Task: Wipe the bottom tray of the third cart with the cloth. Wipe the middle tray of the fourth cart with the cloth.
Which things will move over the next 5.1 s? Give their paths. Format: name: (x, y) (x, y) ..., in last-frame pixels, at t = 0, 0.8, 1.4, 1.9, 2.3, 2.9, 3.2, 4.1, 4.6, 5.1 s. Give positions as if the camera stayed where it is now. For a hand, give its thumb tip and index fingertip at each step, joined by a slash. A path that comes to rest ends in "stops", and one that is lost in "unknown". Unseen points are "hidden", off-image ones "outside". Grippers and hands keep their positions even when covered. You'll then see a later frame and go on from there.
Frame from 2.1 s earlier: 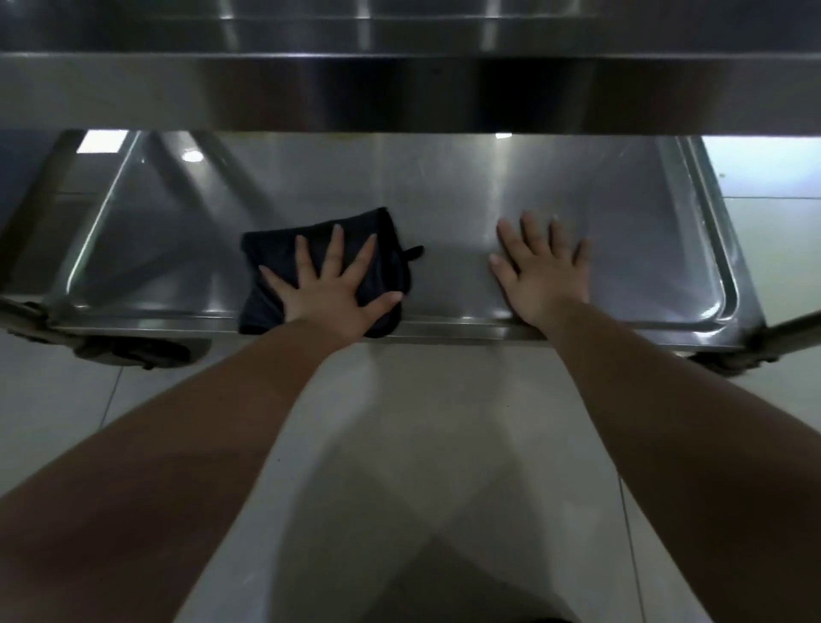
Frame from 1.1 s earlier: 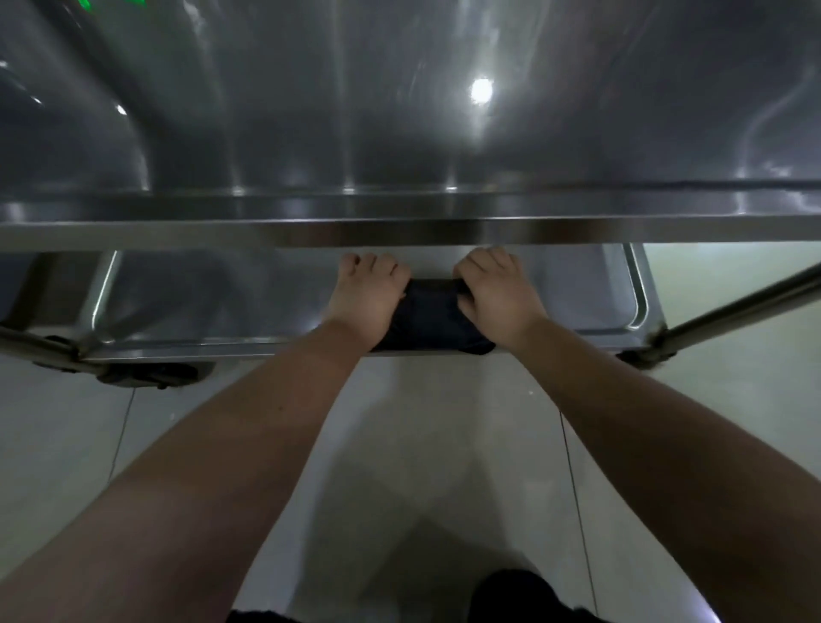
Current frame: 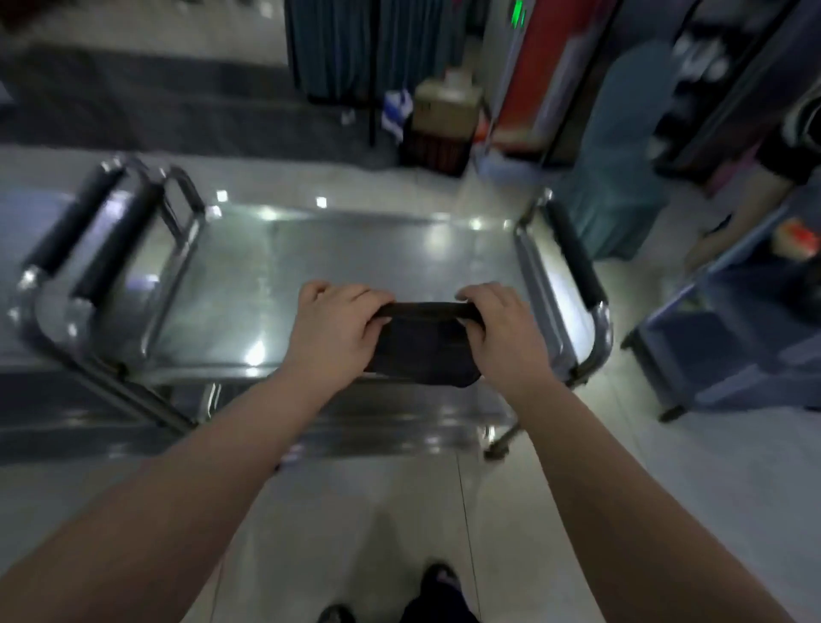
dark cleaning cloth: (423, 342) (609, 33) outside (777, 103) (723, 109) (629, 92) (559, 65) (401, 39) (345, 62) (300, 87)
left hand: (378, 307)/(390, 294) outside outside (762, 56)/(760, 50) (699, 82)/(707, 72) (610, 74)/(609, 72) (540, 52)/(539, 50) (399, 45)/(396, 44) (346, 68)/(340, 67) (309, 94)/(303, 93)
right hand: (469, 313)/(460, 295) outside outside outside (755, 86)/(751, 81) (640, 70)/(635, 69) (567, 44)/(561, 44) (397, 25)/(395, 25) (328, 43)/(330, 47) (273, 72)/(277, 73)

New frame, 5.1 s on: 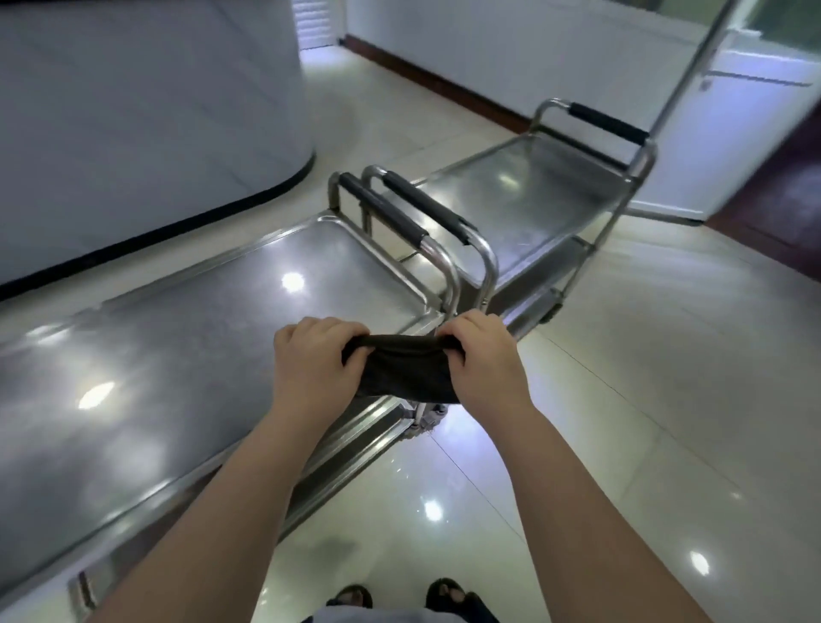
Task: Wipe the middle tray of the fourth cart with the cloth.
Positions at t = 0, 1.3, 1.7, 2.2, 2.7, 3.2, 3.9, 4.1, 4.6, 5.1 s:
dark cleaning cloth: (405, 367) (322, 479) (321, 460) (322, 431) (323, 395) (351, 379) (319, 383) (368, 352) (305, 384) (354, 378)
left hand: (362, 347)/(366, 337) (300, 480)/(299, 471) (292, 449)/(292, 441) (267, 425)/(259, 409) (274, 426)/(260, 407) (273, 428)/(260, 413) (273, 424)/(260, 409) stops
right hand: (459, 347)/(443, 342) (354, 457)/(338, 454) (344, 430)/(330, 428) (294, 453)/(286, 428) (295, 412)/(292, 387) (325, 395)/(324, 369) (298, 396)/(296, 373) (343, 363)/(348, 342) (281, 402)/(276, 380) (322, 394)/(324, 370)

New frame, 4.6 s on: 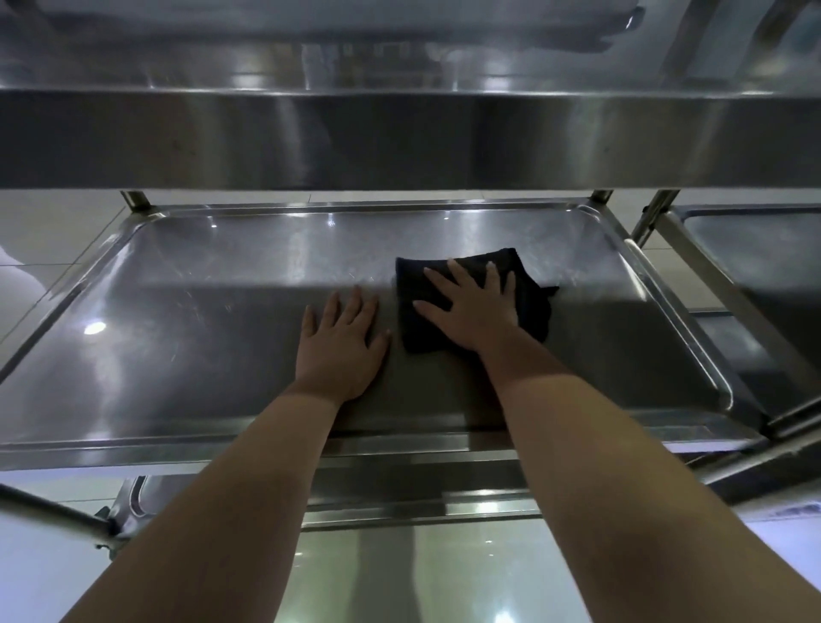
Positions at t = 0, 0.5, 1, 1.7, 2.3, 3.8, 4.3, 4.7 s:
dark cleaning cloth: (472, 301) (574, 337) (641, 365) (488, 385) (467, 284) (570, 256) (664, 370) (550, 369)
left hand: (384, 326)/(369, 289) (383, 324)/(374, 291) (381, 322)/(374, 291) (378, 325)/(372, 292) (379, 321)/(372, 285) (424, 357)/(428, 306) (425, 351)/(429, 308) (406, 333)/(415, 303)
right hand: (418, 304)/(430, 270) (494, 329)/(517, 296) (578, 358)/(594, 319) (431, 379)/(438, 330) (420, 293)/(432, 261) (526, 255)/(540, 233) (591, 364)/(596, 319) (528, 372)/(534, 324)

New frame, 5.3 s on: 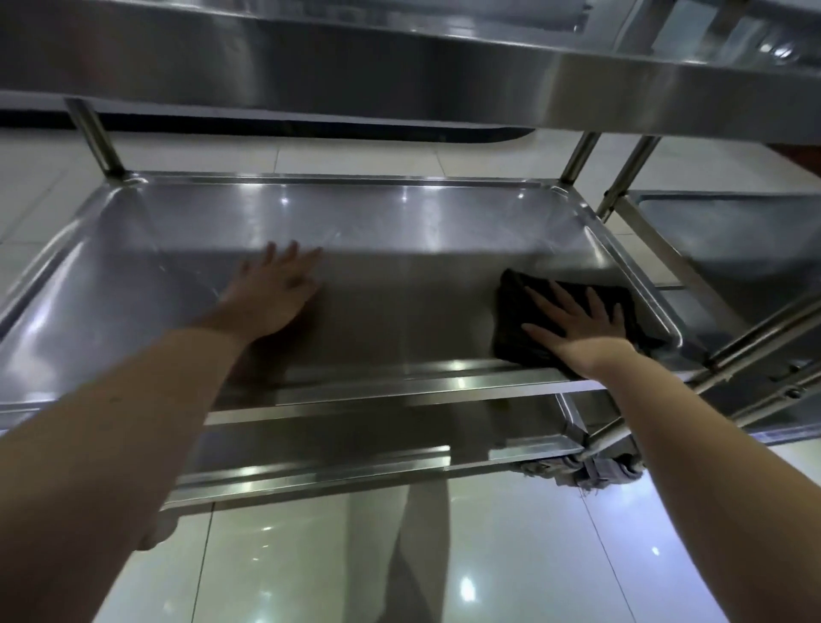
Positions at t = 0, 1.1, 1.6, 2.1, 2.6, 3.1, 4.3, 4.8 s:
dark cleaning cloth: (568, 322) (386, 320) (365, 243) (373, 350) (311, 352) (196, 369) (103, 380) (95, 341)
left hand: (307, 281)/(309, 248) (264, 303)/(261, 269) (261, 305)/(260, 269) (255, 303)/(261, 273) (350, 326)/(340, 287) (269, 365)/(236, 305) (191, 379)/(163, 314) (169, 327)/(145, 273)
right hand: (526, 326)/(534, 287) (331, 330)/(338, 285) (309, 248)/(329, 220) (305, 356)/(322, 308) (368, 284)/(371, 256) (308, 282)/(318, 260) (270, 283)/(273, 252) (211, 312)/(227, 272)

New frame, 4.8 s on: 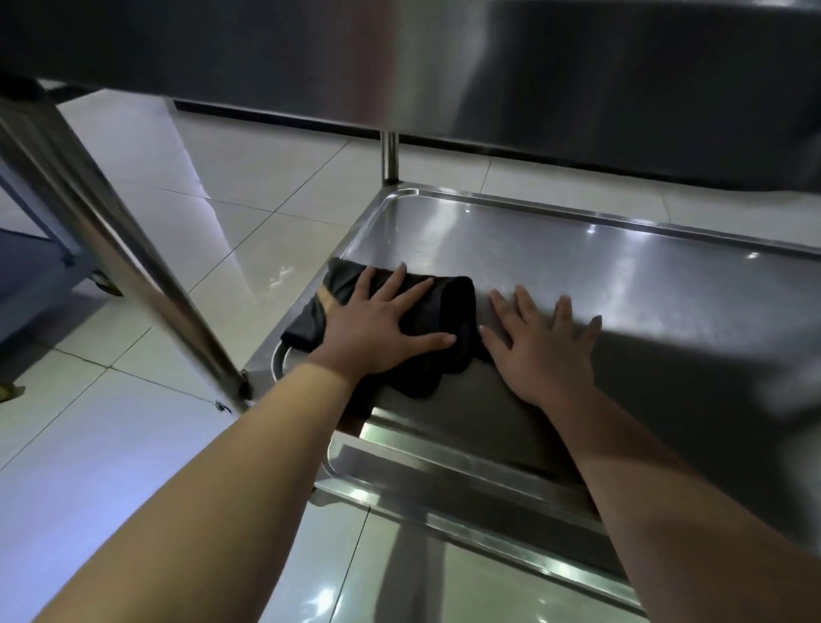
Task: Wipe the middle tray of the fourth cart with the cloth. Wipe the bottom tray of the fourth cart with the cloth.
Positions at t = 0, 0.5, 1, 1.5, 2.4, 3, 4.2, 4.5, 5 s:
dark cleaning cloth: (385, 324) (373, 313) (343, 358) (496, 404) (729, 452) (752, 462) outside (712, 588) (719, 524)
left hand: (453, 332)/(431, 272) (434, 333)/(415, 273) (405, 380)/(390, 308) (579, 441)/(535, 348) outside/(778, 404) (733, 387)/(721, 365) outside (685, 525)/(675, 495) (633, 513)/(627, 473)
right hand: (484, 326)/(498, 289) (481, 325)/(497, 289) (590, 387)/(597, 341) (622, 398)/(623, 355) outside outside outside (739, 566)/(754, 525) (681, 501)/(691, 468)

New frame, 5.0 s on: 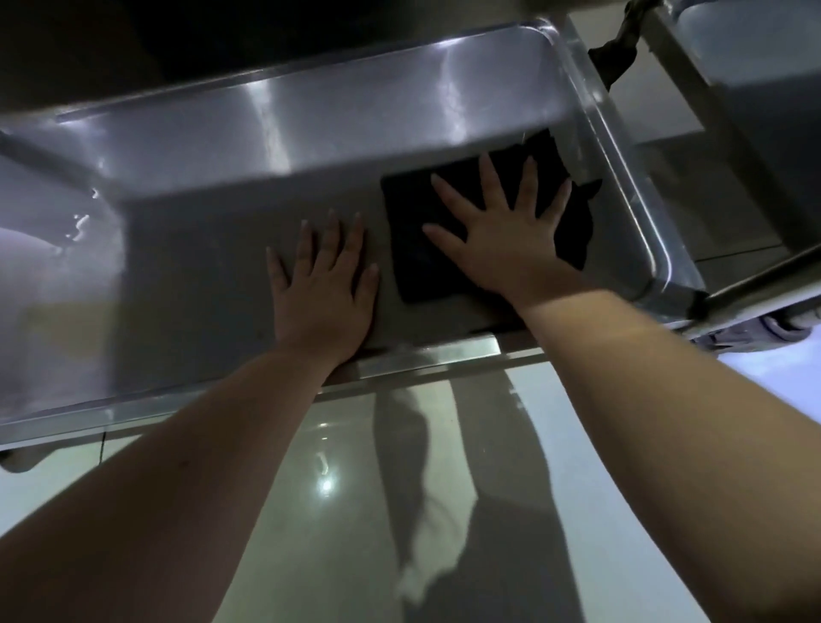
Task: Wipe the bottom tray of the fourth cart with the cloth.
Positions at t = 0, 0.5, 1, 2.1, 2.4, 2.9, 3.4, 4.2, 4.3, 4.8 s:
dark cleaning cloth: (485, 224) (508, 278) (446, 157) (559, 229) (530, 149) (579, 251) (447, 283) (532, 144) (541, 143) (556, 185)
left hand: (366, 265)/(352, 216) (365, 263)/(352, 215) (365, 261)/(350, 212) (368, 260)/(352, 212) (370, 258)/(354, 209) (371, 257)/(356, 211) (334, 256)/(314, 203) (345, 255)/(335, 210) stops
right hand: (427, 216)/(438, 166) (455, 301)/(459, 240) (390, 173)/(404, 126) (489, 230)/(508, 169) (469, 150)/(491, 102) (517, 256)/(529, 197) (388, 296)/(403, 229) (476, 148)/(497, 101) (489, 145)/(516, 99) (502, 193)/(522, 144)

